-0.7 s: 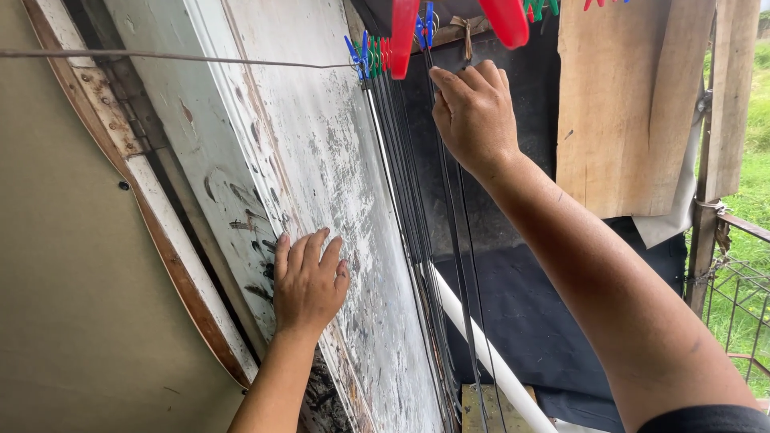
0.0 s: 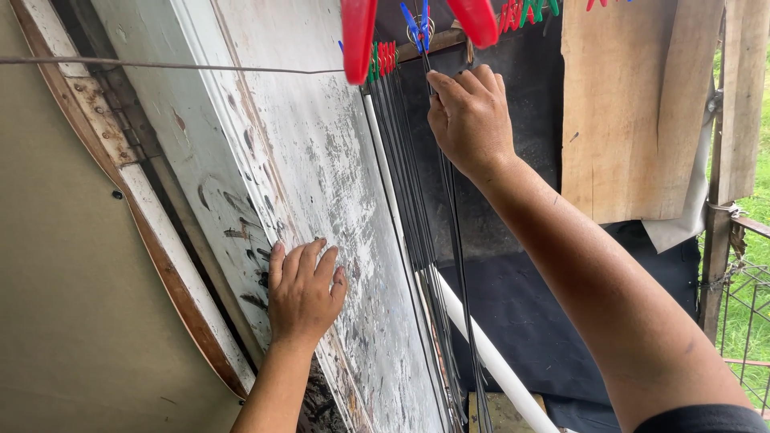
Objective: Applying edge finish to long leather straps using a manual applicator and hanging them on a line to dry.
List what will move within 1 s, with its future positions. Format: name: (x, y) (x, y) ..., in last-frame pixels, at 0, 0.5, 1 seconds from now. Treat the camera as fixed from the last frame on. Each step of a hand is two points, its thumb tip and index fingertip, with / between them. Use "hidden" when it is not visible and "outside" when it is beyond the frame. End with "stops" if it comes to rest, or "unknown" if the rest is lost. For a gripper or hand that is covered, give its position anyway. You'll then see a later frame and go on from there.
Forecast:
right hand: (438, 93)/(431, 75) (453, 119)/(451, 99) (572, 422)/(579, 422)

